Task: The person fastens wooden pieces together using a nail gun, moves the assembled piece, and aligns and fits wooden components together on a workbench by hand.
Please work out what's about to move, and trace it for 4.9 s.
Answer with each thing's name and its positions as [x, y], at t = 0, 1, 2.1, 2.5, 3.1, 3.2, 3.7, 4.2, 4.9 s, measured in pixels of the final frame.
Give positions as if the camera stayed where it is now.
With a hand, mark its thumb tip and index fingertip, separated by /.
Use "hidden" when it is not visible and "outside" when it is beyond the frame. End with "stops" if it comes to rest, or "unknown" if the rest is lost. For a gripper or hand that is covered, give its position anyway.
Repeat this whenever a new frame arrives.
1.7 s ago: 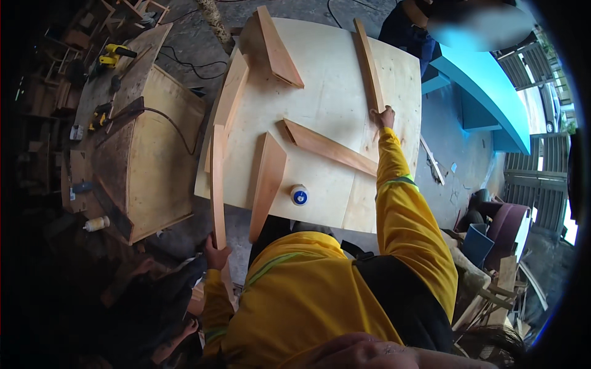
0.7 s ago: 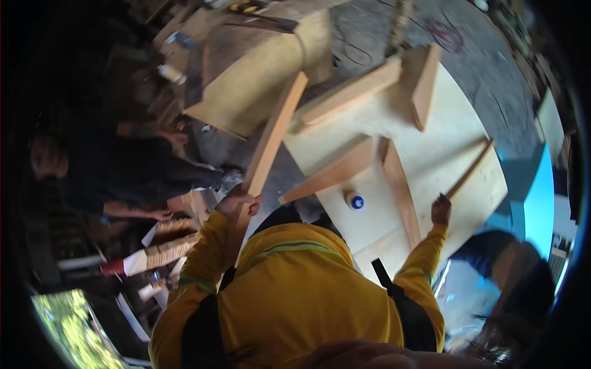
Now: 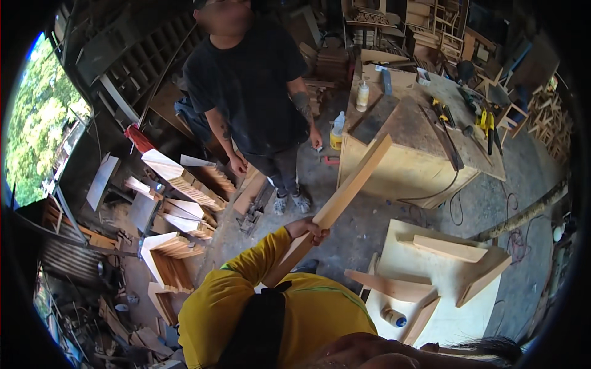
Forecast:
long straight wooden strip: [331, 212] [316, 198] [344, 233] [387, 255] [400, 261] [401, 263] [405, 264] [401, 267] [410, 274]
long straight wooden strip: hidden [488, 349] [442, 356] [410, 358] [422, 323] [425, 324] [418, 333] [415, 333] [420, 332]
tapered wooden board with mitered end: [421, 318] [421, 318] [421, 318] [421, 318] [421, 318] [421, 318] [421, 318] [421, 318] [424, 331]
left hand: [318, 236]/[330, 226] [301, 225]/[316, 215] [324, 244]/[326, 237] [372, 260]/[373, 248] [390, 267]/[395, 253] [393, 269]/[398, 253] [397, 281]/[404, 255] [392, 282]/[402, 258] [385, 297]/[411, 271]
right hand: [438, 341]/[434, 340] [441, 345]/[436, 349] [397, 365]/[394, 367] outside [396, 366]/[406, 364] [407, 350]/[417, 349] [419, 334]/[424, 330] [417, 334]/[423, 330] [400, 335]/[427, 329]

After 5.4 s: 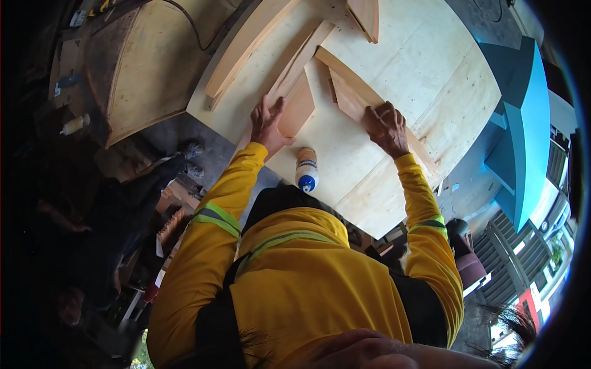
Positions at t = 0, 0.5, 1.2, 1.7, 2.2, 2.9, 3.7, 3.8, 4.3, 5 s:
long straight wooden strip: [273, 96] [274, 95] [276, 90] [275, 90] [274, 92] [269, 98] [276, 90] [277, 88] stops
tapered wooden board with mitered end: [380, 123] [370, 127] [363, 122] [359, 120] [360, 115] [358, 115] [360, 114] [359, 114] [358, 117] [356, 117]
left hand: [292, 140]/[283, 99] [289, 141]/[285, 99] [288, 140]/[287, 101] [289, 139]/[286, 100] [290, 138]/[287, 99] [291, 138]/[290, 100] [309, 86]/[273, 82] [313, 85]/[274, 83] [312, 84]/[272, 83] [312, 86]/[273, 76]
right hand: [373, 132]/[371, 107] [354, 133]/[353, 115] [348, 123]/[343, 106] [340, 121]/[339, 89] [342, 120]/[339, 88] [319, 98]/[323, 78] [316, 96]/[318, 86] [316, 96]/[318, 90] [314, 97]/[317, 92] [359, 91]/[368, 73]

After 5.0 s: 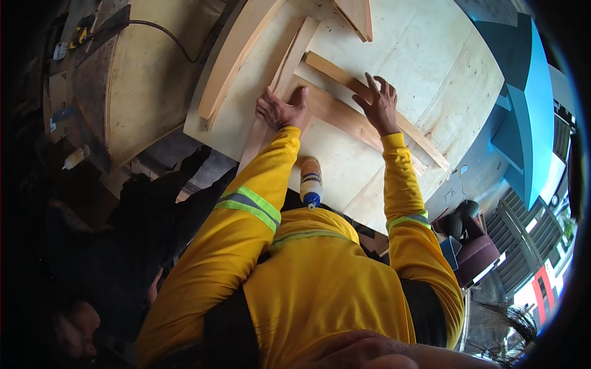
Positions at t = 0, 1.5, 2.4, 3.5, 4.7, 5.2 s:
long straight wooden strip: [382, 103] [375, 118] [373, 113] [376, 110] [388, 104] [411, 100]
right hand: [357, 93]/[364, 73] [327, 122]/[336, 80] [356, 97]/[359, 89] [366, 106]/[365, 99] [376, 96]/[379, 91] [403, 106]/[409, 94]

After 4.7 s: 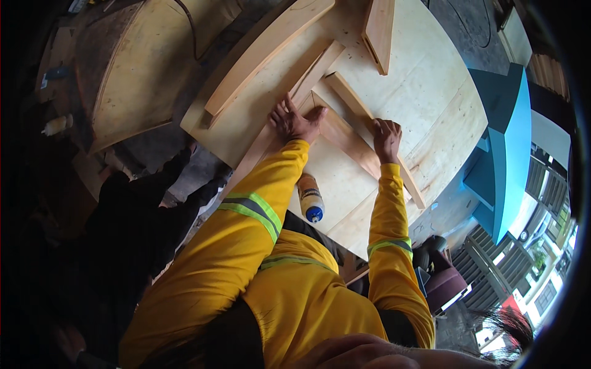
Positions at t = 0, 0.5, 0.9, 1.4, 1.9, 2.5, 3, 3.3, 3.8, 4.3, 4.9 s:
long straight wooden strip: [282, 113] [276, 115] [273, 125] stops
long straight wooden strip: [380, 135] [401, 135] [419, 157] hidden hidden [203, 317] [197, 312] [199, 289] [286, 237] [277, 247] [385, 211]
right hand: [374, 125]/[377, 120] [395, 137]/[402, 127] [416, 169]/[422, 161] [409, 219]/[420, 203] [318, 294]/[306, 255] [263, 297]/[247, 271] [244, 293]/[232, 270] [225, 280]/[225, 267] [205, 263]/[210, 257] [216, 263]/[213, 254] [376, 218]/[380, 201]

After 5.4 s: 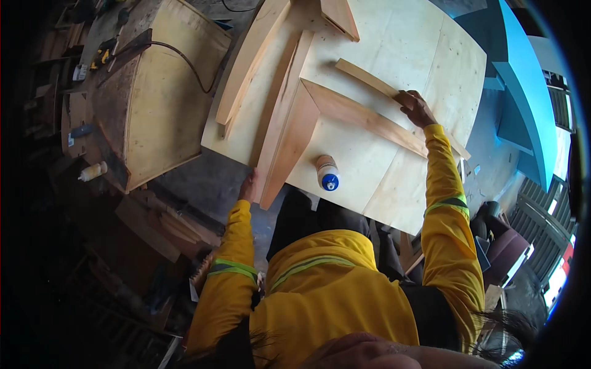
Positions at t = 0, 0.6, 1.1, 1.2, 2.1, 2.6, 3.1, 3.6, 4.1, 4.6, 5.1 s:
long straight wooden strip: [278, 113] [264, 150] [267, 139] [269, 138] [269, 138] [271, 140] [268, 146] [268, 147] [268, 147] [268, 141] [269, 135]
left hand: [257, 168]/[257, 175] [246, 204]/[243, 203] [276, 119]/[266, 112] [278, 121]/[268, 113] [299, 105]/[269, 98] [313, 90]/[281, 81] [312, 91]/[280, 85] unknown
right hand: [402, 108]/[398, 95] [400, 107]/[396, 95] [348, 137]/[354, 99] [341, 137]/[347, 95] [319, 122]/[325, 87] [318, 124]/[324, 89] unknown

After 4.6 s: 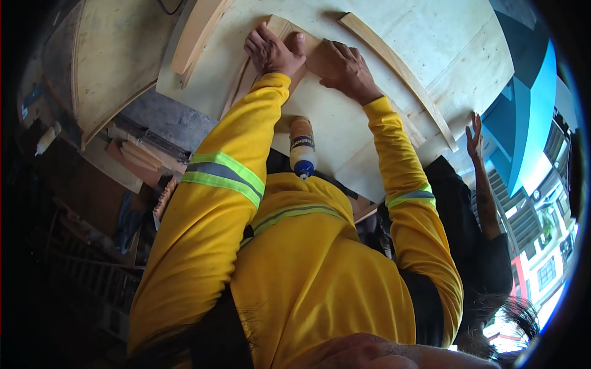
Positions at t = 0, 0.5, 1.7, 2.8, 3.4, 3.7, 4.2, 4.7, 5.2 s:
long straight wooden strip: [240, 92] [241, 85] [244, 82] [246, 82] [247, 81] stops
long straight wooden strip: [406, 77] [406, 77] [406, 77] [375, 78] stops
right hand: [326, 80]/[327, 43] [327, 79]/[325, 45] [324, 83]/[325, 45] [334, 46]/[330, 31] [331, 81]/[332, 39] [338, 83]/[317, 51] [334, 80]/[314, 51] [331, 80]/[313, 49] [326, 77]/[313, 50]

